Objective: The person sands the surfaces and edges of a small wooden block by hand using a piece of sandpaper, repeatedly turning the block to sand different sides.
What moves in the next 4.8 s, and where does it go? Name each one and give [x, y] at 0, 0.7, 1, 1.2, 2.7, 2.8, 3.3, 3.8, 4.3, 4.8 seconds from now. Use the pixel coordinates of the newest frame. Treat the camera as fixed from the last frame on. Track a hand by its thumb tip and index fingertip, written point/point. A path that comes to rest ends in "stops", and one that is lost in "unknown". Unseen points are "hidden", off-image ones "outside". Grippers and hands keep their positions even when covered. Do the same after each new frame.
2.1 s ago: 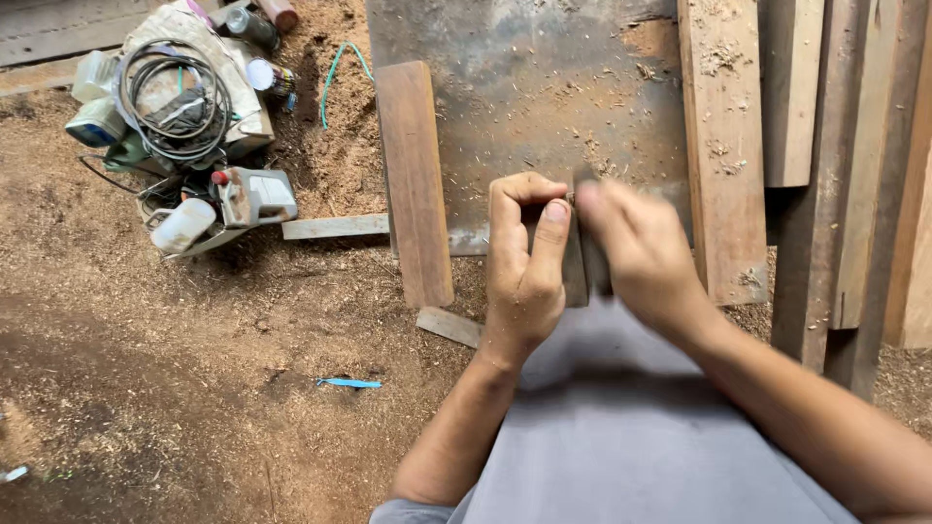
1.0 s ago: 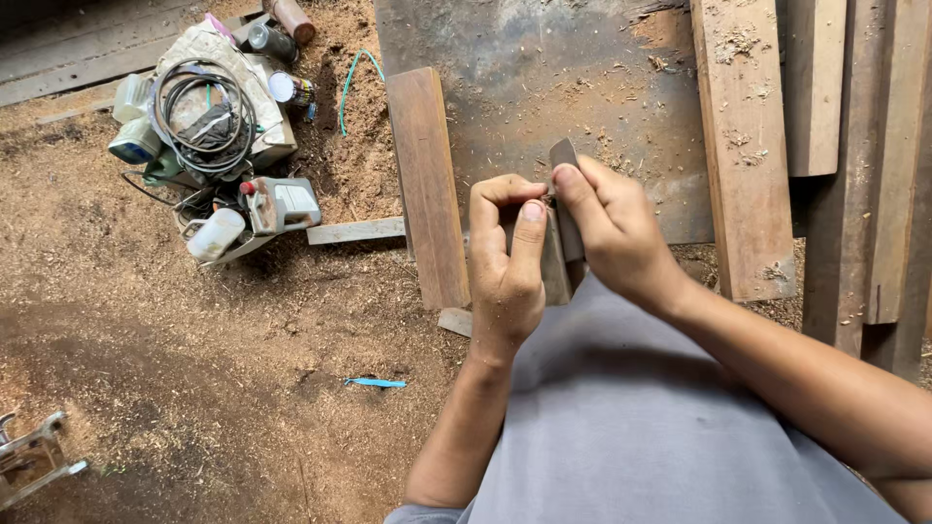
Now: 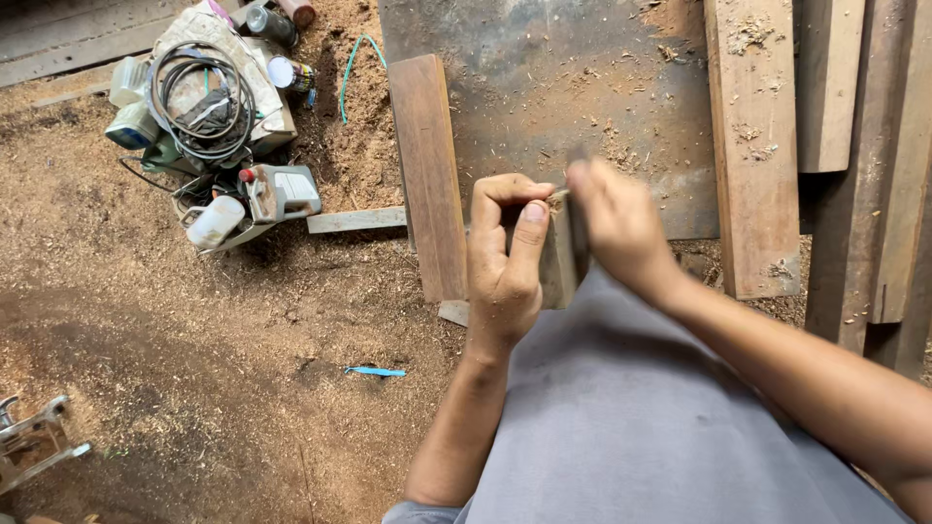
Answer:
dark folded sandpaper: [580, 211] [579, 225] [578, 251] [589, 222] [594, 216] [590, 268] [595, 212] [603, 219] [599, 236] [579, 246]
left hand: [534, 206]/[539, 193] [537, 208]/[543, 197] [536, 208]/[540, 194] [544, 205]/[545, 191] [550, 205]/[549, 191] [550, 203]/[553, 190] [548, 205]/[549, 190] [556, 204]/[556, 186] [551, 208]/[555, 190] [539, 202]/[543, 191]
right hand: [573, 166]/[577, 196] [579, 192]/[580, 216] [585, 243]/[567, 241] [587, 192]/[571, 219] [593, 184]/[576, 212] [602, 261]/[573, 243] [592, 181]/[583, 212] [601, 172]/[579, 189] [602, 205]/[583, 232] [582, 236]/[563, 210]

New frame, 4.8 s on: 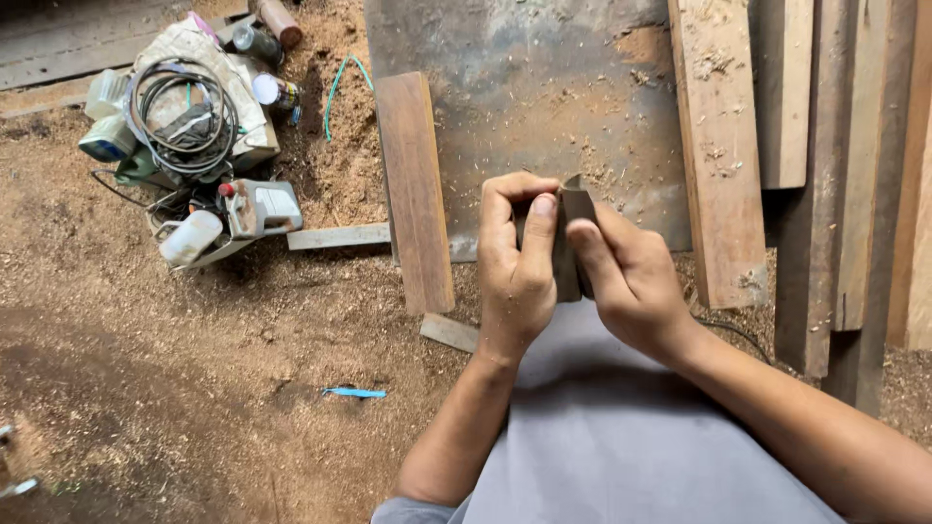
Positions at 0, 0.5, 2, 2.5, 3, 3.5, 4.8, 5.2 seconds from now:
small wooden block: [562, 247] [553, 252] [551, 241] [558, 236] [560, 245] [571, 234] [575, 253] [583, 250]
dark folded sandpaper: [578, 242] [562, 211] [580, 236] [579, 252] [575, 189] [588, 267] [610, 272] [622, 279]
left hand: [543, 198]/[547, 189] [530, 197]/[538, 189] [541, 183]/[549, 181] [544, 188]/[547, 183] [543, 188]/[550, 184] [550, 192]/[555, 185] [577, 199]/[580, 190] [579, 190]/[580, 179]
right hand: [582, 231]/[563, 209] [564, 212]/[549, 203] [579, 201]/[582, 240] [579, 230]/[561, 222] [579, 156]/[574, 193] [591, 251]/[574, 263] [612, 250]/[599, 279] [624, 248]/[603, 266]

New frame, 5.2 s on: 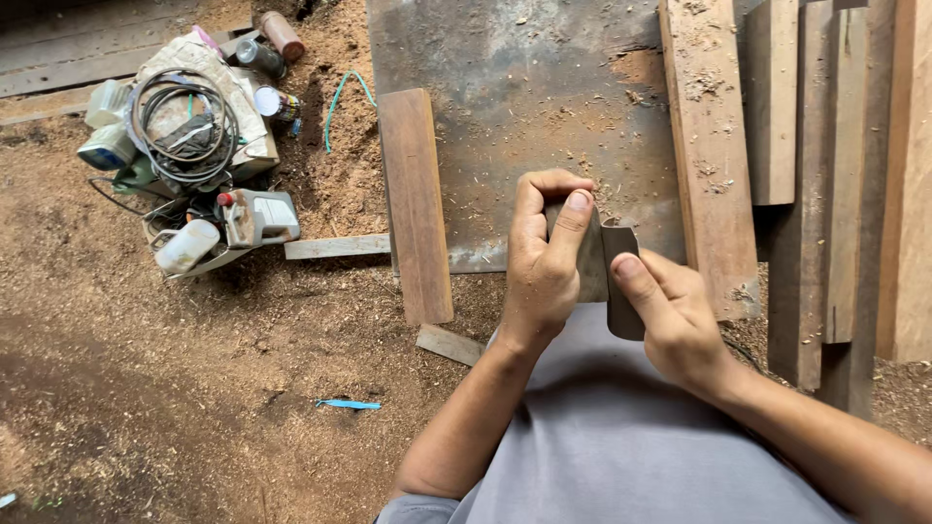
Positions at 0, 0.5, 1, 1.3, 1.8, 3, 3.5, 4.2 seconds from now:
small wooden block: [587, 253] [576, 254] [585, 256] [572, 255] [567, 257] [571, 239] [602, 237] [600, 244]
dark folded sandpaper: [623, 282] [604, 247] [603, 195] [592, 198] [595, 261] [581, 269] [634, 260] [642, 255]
left hand: [582, 197]/[583, 186] [567, 196]/[571, 190] [573, 200]/[580, 192] [560, 199]/[569, 193] [556, 200]/[561, 194] [557, 193]/[557, 190] [596, 205]/[580, 147] [506, 222]/[523, 205]
right hand: [625, 252]/[604, 271] [610, 210]/[599, 235] [614, 175]/[595, 206] [598, 184]/[583, 212] [595, 242]/[579, 243] [575, 240]/[559, 251] [636, 250]/[619, 241] [565, 318]/[599, 220]

